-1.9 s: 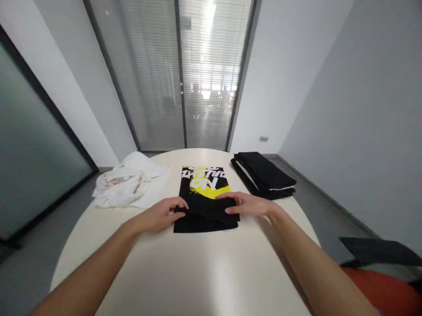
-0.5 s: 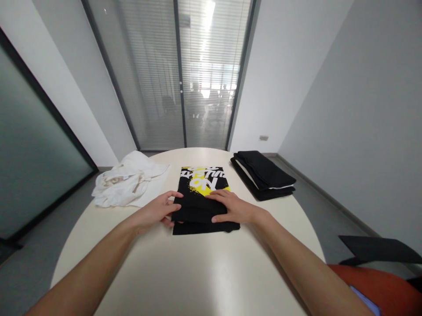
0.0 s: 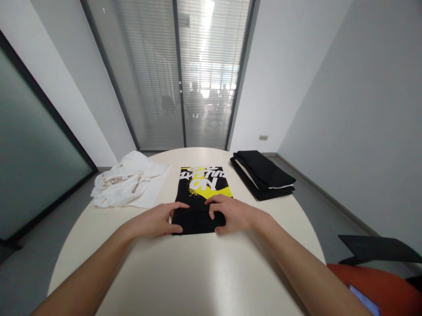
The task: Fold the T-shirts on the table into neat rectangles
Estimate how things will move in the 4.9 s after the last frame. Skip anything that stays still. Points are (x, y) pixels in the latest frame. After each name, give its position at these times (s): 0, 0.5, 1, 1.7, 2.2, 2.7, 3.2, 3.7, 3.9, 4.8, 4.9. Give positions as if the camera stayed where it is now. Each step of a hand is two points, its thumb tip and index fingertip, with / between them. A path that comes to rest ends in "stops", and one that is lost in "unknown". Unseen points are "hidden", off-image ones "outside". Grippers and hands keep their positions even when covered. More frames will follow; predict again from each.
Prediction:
left hand: (183, 230)/(188, 208) (186, 220)/(184, 223) (178, 239)/(183, 230) (180, 210)/(182, 211) (180, 203)/(178, 202) (183, 199)/(182, 197) (179, 198)/(184, 195) (182, 198)/(181, 178) (185, 196)/(177, 184) (181, 201)/(181, 186) (183, 201)/(185, 183)
right hand: (218, 231)/(213, 221) (221, 231)/(214, 219) (225, 235)/(217, 222) (222, 231)/(220, 220) (224, 200)/(222, 198) (228, 211)/(227, 207) (232, 209)/(235, 209) (225, 182)/(221, 180) (224, 183)/(220, 180) (222, 191)/(220, 180) (219, 190)/(214, 181)

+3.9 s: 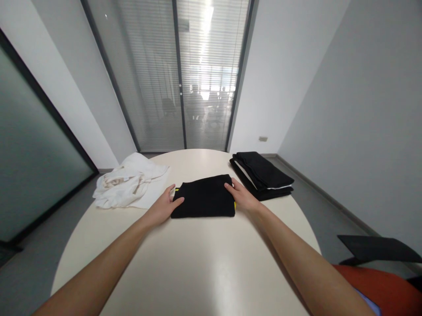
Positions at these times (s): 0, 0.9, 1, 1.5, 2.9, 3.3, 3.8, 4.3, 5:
black T-shirt with yellow and white print: (203, 197) (202, 198) (203, 198) (201, 200) (199, 204) (198, 203) (201, 202) (210, 196) (259, 147)
left hand: (186, 197)/(177, 185) (181, 202)/(181, 187) (184, 202)/(186, 184) (188, 204)/(183, 191) (184, 193)/(177, 184) (179, 195)/(176, 177) (179, 187)/(183, 185) (180, 192)/(178, 184) (186, 205)/(185, 192)
right hand: (224, 183)/(220, 181) (222, 191)/(220, 181) (219, 191)/(214, 181) (204, 205)/(202, 191) (217, 193)/(220, 180) (216, 189)/(221, 177) (220, 200)/(214, 189) (224, 186)/(222, 182) (270, 145)/(267, 144)

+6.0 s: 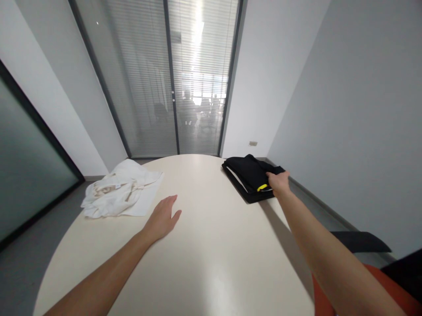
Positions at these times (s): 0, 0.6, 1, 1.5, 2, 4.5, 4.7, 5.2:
white T-shirt: (121, 191) (121, 191) (121, 191) (121, 191) (128, 188) (184, 212) (186, 213) (185, 215)

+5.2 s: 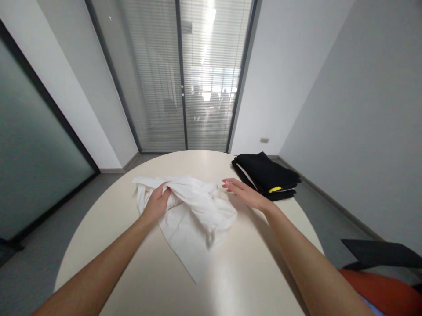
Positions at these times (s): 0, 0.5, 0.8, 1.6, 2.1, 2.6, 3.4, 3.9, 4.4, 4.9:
white T-shirt: (193, 212) (201, 221) (201, 224) (188, 237) (198, 239) (190, 227) (199, 219) (196, 225) (188, 211) (193, 205)
left hand: (174, 185)/(178, 182) (196, 214)/(202, 202) (204, 216)/(203, 204) unknown
right hand: (224, 184)/(221, 183) (223, 190)/(220, 178) (217, 200)/(204, 178) (214, 191)/(212, 192) (236, 170)/(236, 172) (217, 213)/(212, 190) (226, 183)/(229, 167) (234, 211)/(226, 177) (234, 180)/(238, 176) (236, 201)/(231, 191)

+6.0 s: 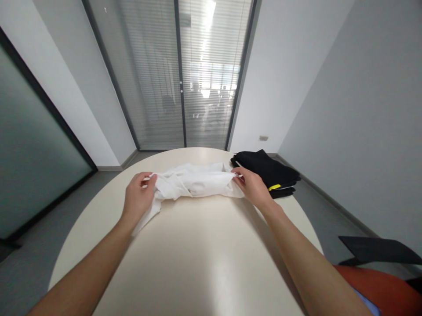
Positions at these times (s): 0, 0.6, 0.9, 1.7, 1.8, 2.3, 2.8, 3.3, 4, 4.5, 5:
white T-shirt: (190, 183) (190, 181) (190, 181) (190, 192) (190, 191) (188, 188) (192, 195) (191, 198) (195, 206) (199, 241) (196, 252)
left hand: (156, 176)/(156, 177) (184, 204)/(187, 194) (182, 197)/(184, 195) (175, 195)/(177, 190) (185, 206)/(187, 197) (189, 215)/(192, 217) (181, 205)/(176, 211) (185, 234)/(184, 222) (172, 235)/(170, 234) (183, 242)/(191, 223) (191, 224)/(196, 219)
right hand: (235, 178)/(232, 174) (226, 190)/(227, 175) (223, 190)/(225, 184) (229, 187)/(222, 174) (227, 189)/(219, 176) (224, 184)/(222, 180) (227, 184)/(227, 179) (232, 190)/(223, 183) (228, 214)/(223, 216) (227, 229)/(216, 209) (230, 190)/(228, 181)

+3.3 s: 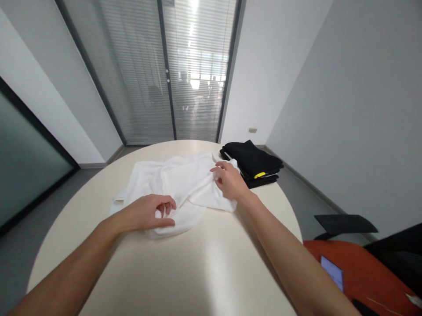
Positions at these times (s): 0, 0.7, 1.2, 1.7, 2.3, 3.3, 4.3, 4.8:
white T-shirt: (179, 189) (183, 195) (188, 228) (184, 238) (186, 233) (181, 221) stops
left hand: (173, 222)/(173, 212) (159, 224)/(158, 224) (172, 230)/(180, 212) (178, 213)/(184, 208) (155, 173)/(152, 172) (145, 171)/(138, 163) (180, 183)/(177, 172) unknown
right hand: (219, 179)/(211, 172) (215, 200)/(210, 203) (215, 215)/(204, 198) (217, 179)/(215, 171) (222, 171)/(225, 170) (224, 153)/(218, 139) (239, 129)/(239, 125) (235, 154)/(237, 151)

